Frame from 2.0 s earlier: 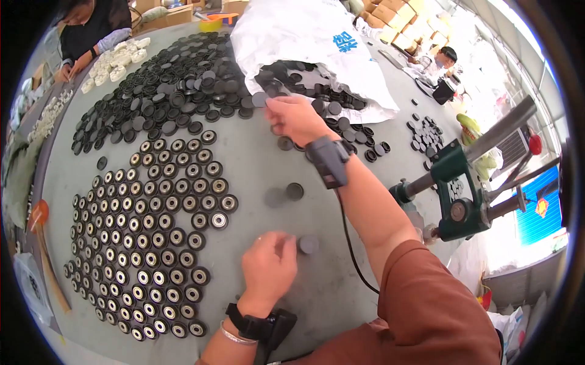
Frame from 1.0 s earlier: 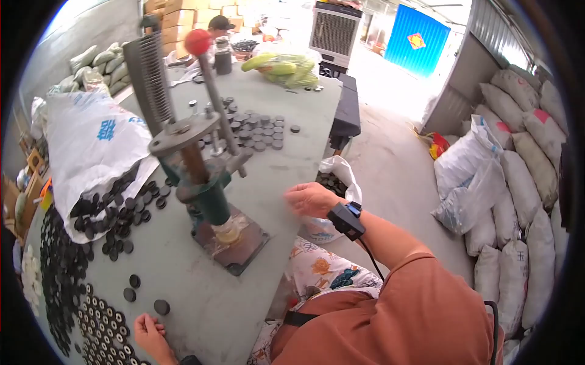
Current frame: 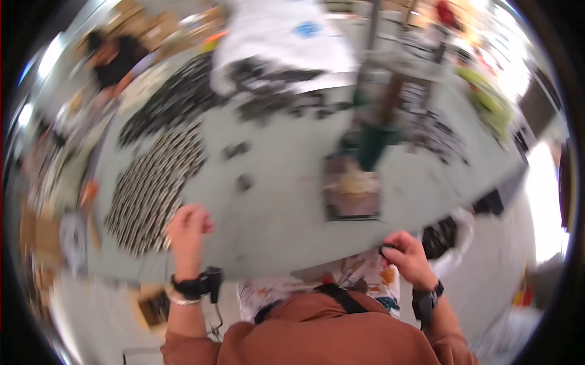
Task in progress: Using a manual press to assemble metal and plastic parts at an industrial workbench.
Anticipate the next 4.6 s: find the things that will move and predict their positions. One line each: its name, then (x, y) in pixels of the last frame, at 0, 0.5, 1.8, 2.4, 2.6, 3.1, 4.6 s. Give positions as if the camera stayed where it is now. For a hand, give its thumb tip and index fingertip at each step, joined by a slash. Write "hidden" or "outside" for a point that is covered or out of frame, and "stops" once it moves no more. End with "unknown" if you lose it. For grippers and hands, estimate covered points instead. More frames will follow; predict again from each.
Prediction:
black plastic cap: (387, 251) (285, 292) (287, 309) (351, 254) (387, 247) (383, 254) hidden
left hand: (199, 214)/(202, 209) (275, 318)/(276, 309) (256, 335)/(264, 332) (223, 275)/(226, 262) (220, 266)/(226, 254) (201, 254)/(213, 247) (201, 270)/(209, 266)
right hand: (385, 249)/(385, 243) (288, 296)/(278, 288) (290, 314)/(286, 306) (358, 255)/(354, 250) (391, 250)/(390, 246) (380, 258)/(380, 253) (414, 218)/(413, 219)

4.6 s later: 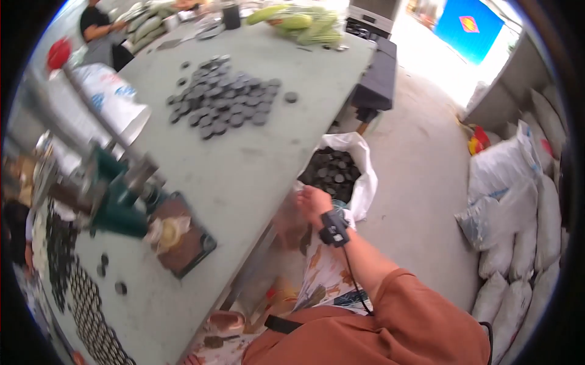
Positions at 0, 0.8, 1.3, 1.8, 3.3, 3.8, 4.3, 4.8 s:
black plastic cap: (104, 260) (104, 260) (104, 260) (117, 251) (117, 244) (86, 276) (93, 276) (92, 281)
left hand: (165, 362)/(169, 354) outside (143, 363)/(135, 362) (141, 364)/(134, 364) (131, 333)/(120, 325) (147, 359)/(135, 355) stops
right hand: (304, 186)/(302, 189) (167, 319)/(156, 313) (129, 297)/(122, 282) (122, 252)/(117, 243) (123, 244)/(119, 235) (89, 274)/(85, 268) (96, 273)/(95, 267) (93, 275)/(96, 268)

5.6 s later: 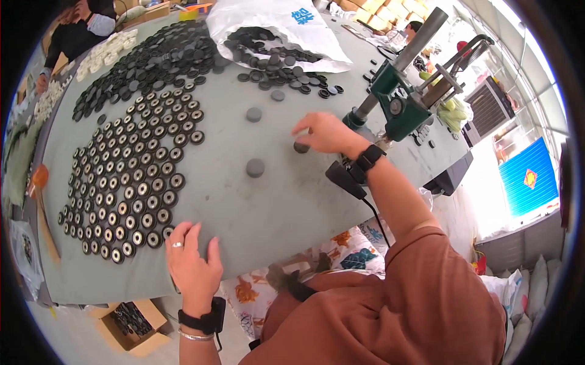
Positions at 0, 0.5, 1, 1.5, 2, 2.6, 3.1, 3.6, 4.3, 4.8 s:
black plastic cap: (243, 78) (243, 78) (240, 81) (210, 117) (197, 133) (238, 147) stops
black plastic cap: hidden hidden hidden hidden hidden hidden (293, 61) (199, 111) (224, 134) (236, 137)
right hand: (301, 137)/(297, 132) (261, 109)/(261, 91) (239, 93)/(236, 89) (209, 118)/(207, 121) (197, 133)/(205, 133) (244, 145)/(246, 142) (292, 69)/(294, 71) (198, 109)/(201, 109) (227, 136)/(233, 135) (282, 87)/(289, 87)

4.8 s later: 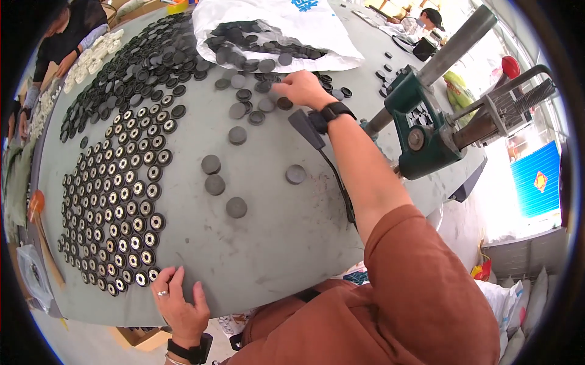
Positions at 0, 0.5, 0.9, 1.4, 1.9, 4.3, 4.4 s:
black plastic cap: hidden (256, 86) (161, 155) (164, 155) (210, 158) stops
right hand: (273, 92)/(282, 90) (264, 79)/(258, 94) (169, 161)/(169, 146) (172, 159)/(174, 145) (222, 131)/(218, 123) (267, 90)/(271, 85) (268, 88)/(273, 84)

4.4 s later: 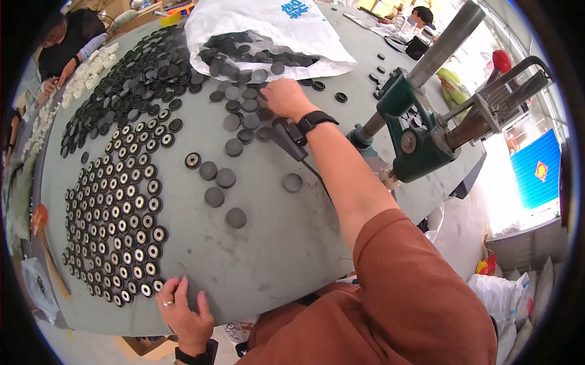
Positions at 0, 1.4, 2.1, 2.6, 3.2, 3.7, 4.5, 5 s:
left hand: (199, 298)/(184, 283) (226, 207)/(228, 208) (228, 201)/(229, 204) (230, 205)/(231, 208) (237, 199)/(236, 198) (236, 200)/(236, 204) (236, 198)/(235, 203) (190, 185)/(187, 178)
right hand: (260, 97)/(266, 93) (303, 44)/(315, 45) (252, 70)/(262, 65) (245, 54)/(252, 53) (200, 47)/(207, 55) (238, 101)/(237, 77) (206, 88)/(208, 84) (210, 81)/(212, 77)

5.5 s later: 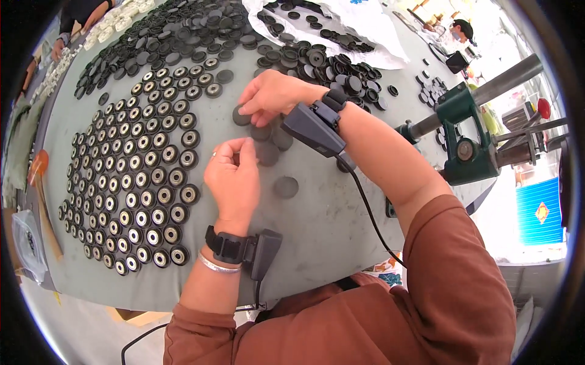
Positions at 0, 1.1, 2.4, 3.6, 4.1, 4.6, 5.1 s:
black plastic cap: (241, 115) (282, 131) stops
black plastic cap: hidden (243, 43) (264, 122) stops
black plastic cap: hidden hidden hidden (204, 78) (234, 88) (272, 103) (272, 103)
left hand: (248, 140)/(249, 141) (252, 144)/(253, 148) (250, 147)/(250, 149) (257, 146)/(258, 150) (245, 153)/(246, 155) (259, 145)/(259, 149) (255, 145)/(256, 150)
right hand: (241, 111)/(245, 110) (250, 47)/(249, 40) (297, 63)/(312, 62) (208, 77)/(212, 74) (250, 112)/(253, 109) (313, 75)/(310, 65) (328, 84)/(330, 70)

